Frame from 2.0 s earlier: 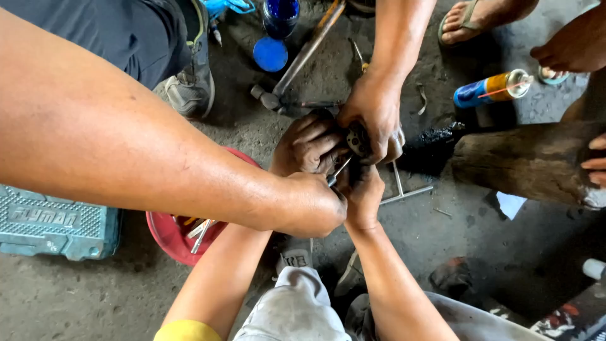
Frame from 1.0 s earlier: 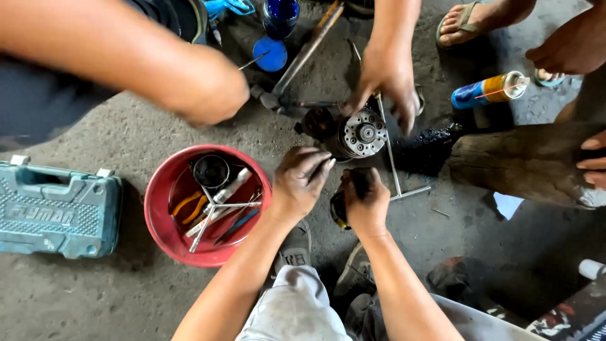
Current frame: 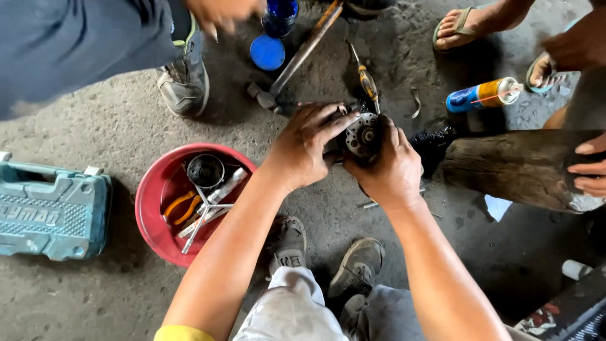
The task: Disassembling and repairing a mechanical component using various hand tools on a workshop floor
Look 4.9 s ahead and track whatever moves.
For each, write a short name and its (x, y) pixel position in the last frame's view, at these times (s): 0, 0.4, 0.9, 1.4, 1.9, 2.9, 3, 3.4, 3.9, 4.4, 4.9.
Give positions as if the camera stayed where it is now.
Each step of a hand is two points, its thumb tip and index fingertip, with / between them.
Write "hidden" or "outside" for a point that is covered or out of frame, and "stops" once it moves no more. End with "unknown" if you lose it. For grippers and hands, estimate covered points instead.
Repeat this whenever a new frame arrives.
small dark metal ring part: (362, 196) (373, 194) (357, 188) (357, 186) (346, 214) hidden hidden hidden hidden hidden hidden
left hand: (334, 157)/(357, 114) (340, 146)/(353, 116) (346, 146)/(340, 128) (348, 155)/(340, 138) (324, 183)/(325, 171) (247, 185)/(245, 191) (198, 198)/(192, 193) (238, 228)/(235, 218) (216, 193)/(222, 170) outside outside
right hand: (337, 159)/(379, 119) (355, 165)/(387, 118) (351, 157)/(393, 119) (348, 160)/(382, 120) (347, 184)/(351, 164) (303, 223)/(305, 210) (301, 225)/(305, 215) (297, 225)/(301, 213) (419, 237)/(426, 220) (425, 210)/(439, 174) (446, 213)/(460, 188)

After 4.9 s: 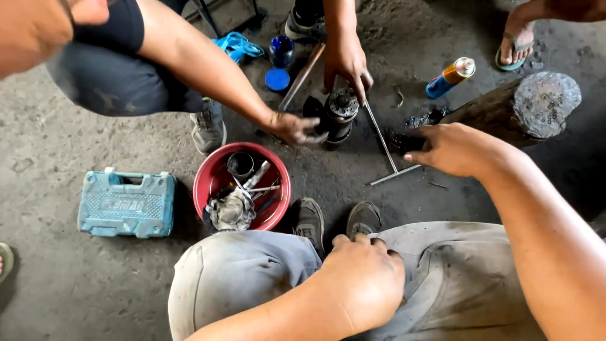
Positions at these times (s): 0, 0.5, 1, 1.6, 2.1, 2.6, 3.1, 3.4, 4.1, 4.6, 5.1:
left hand: (393, 287)/(378, 270) (379, 274)/(367, 256) (378, 262)/(367, 252) (376, 257)/(365, 254) (372, 262)/(363, 257) (376, 257)/(365, 253) (381, 260)/(371, 256) (382, 262)/(373, 256) (380, 269)/(369, 268) (378, 256)/(366, 254) (378, 242)/(373, 247)
right hand: (411, 158)/(425, 142) (401, 159)/(413, 148) (394, 162)/(404, 139) (393, 163)/(403, 141) (392, 166)/(400, 145) (390, 163)/(402, 146) (395, 161)/(405, 142) (396, 160)/(407, 142) (396, 157)/(404, 142) (391, 159)/(407, 150) (374, 154)/(393, 147)

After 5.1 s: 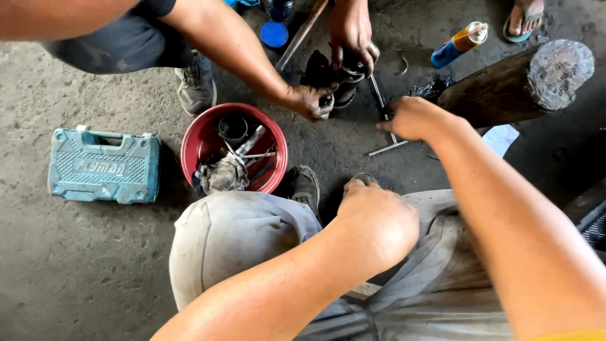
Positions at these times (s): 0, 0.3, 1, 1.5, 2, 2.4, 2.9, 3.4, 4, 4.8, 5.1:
small dark metal ring part: hidden hidden hidden hidden (376, 102) (379, 91) (380, 83) (379, 102) (347, 129) stops
left hand: (397, 217)/(389, 223) (389, 222)/(384, 226) (380, 247)/(380, 222) (378, 228)/(374, 226) (336, 94)/(328, 94) (341, 80)/(332, 85) (341, 76)/(330, 81) (342, 73)/(330, 71) (316, 95)/(316, 93) (309, 99)/(318, 94) (307, 94)/(310, 98)
right hand: (383, 127)/(401, 121) (348, 143)/(359, 137) (365, 101)/(373, 98) (363, 104)/(363, 101) (366, 96)/(372, 92) (368, 88)/(376, 75) (371, 87)/(374, 70) (373, 99)/(372, 95) (346, 119)/(346, 120) stops

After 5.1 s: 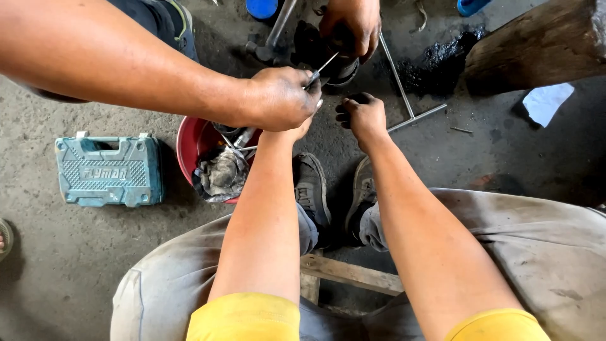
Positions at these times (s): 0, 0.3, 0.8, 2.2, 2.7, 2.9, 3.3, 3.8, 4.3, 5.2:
small dark metal ring part: (348, 110) (348, 109) (349, 108) hidden hidden hidden hidden hidden (380, 62) (374, 82)
left hand: (287, 76)/(292, 80) (288, 75)/(295, 80) (310, 128)/(296, 131) (234, 117)/(232, 106) (238, 111)/(238, 99) (243, 108)/(241, 94) (259, 107)/(258, 96) (329, 88)/(325, 63) (342, 91)/(337, 87) (346, 132)/(331, 135)
right hand: (344, 99)/(347, 99) (344, 98)/(347, 97) (345, 98)/(347, 97) (337, 150)/(341, 149) (335, 140)/(339, 139) (336, 138)/(340, 139) (333, 132)/(335, 133) (341, 115)/(339, 119) (385, 54)/(382, 42) (372, 69)/(372, 66)

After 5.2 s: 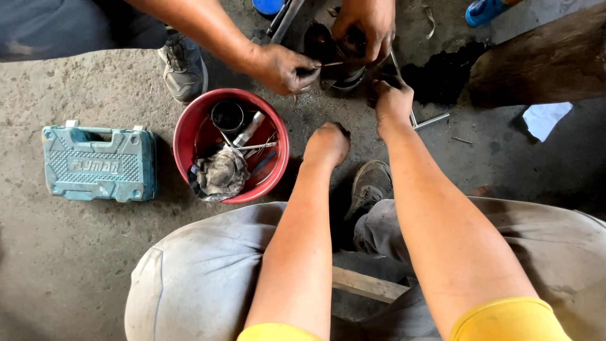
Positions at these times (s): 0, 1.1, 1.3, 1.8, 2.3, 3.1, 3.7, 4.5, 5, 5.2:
small dark metal ring part: (378, 91) (376, 90) (375, 90) (376, 90) (376, 92) (377, 92) (382, 76) (392, 64) hidden hidden
left hand: (347, 137)/(331, 139) (340, 134)/(339, 133) (338, 133)/(340, 134) (343, 134)/(344, 134) (344, 131)/(344, 132) (344, 135)/(344, 136) (353, 92)/(345, 75) (346, 91)/(340, 88) (361, 135)/(342, 131) (363, 141)/(345, 134)
right hand: (377, 79)/(377, 76) (375, 78)/(376, 76) (375, 79)/(376, 76) (379, 82)/(378, 76) (379, 83)/(379, 78) (378, 81)/(380, 77) (387, 66)/(383, 54) (403, 51)/(400, 34) (406, 52)/(414, 45) (411, 19)/(416, 22)

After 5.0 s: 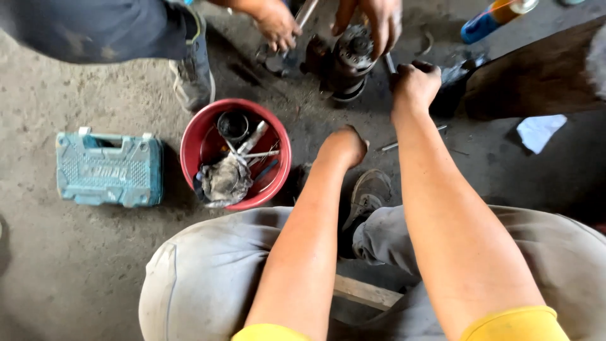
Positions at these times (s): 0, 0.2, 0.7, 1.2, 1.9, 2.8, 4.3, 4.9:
left hand: (364, 145)/(345, 142) (366, 150)/(348, 144) (297, 159)/(270, 151) (290, 147)/(269, 149) (297, 155)/(282, 148) (305, 150)/(289, 135) (353, 107)/(371, 109) (357, 87)/(355, 82)
right hand: (407, 68)/(414, 62) (412, 39)/(416, 42) (475, 91)/(485, 74) (460, 84)/(465, 66) (451, 85)/(456, 69) (459, 79)/(464, 64) (458, 80)/(462, 68) (407, 43)/(400, 26)

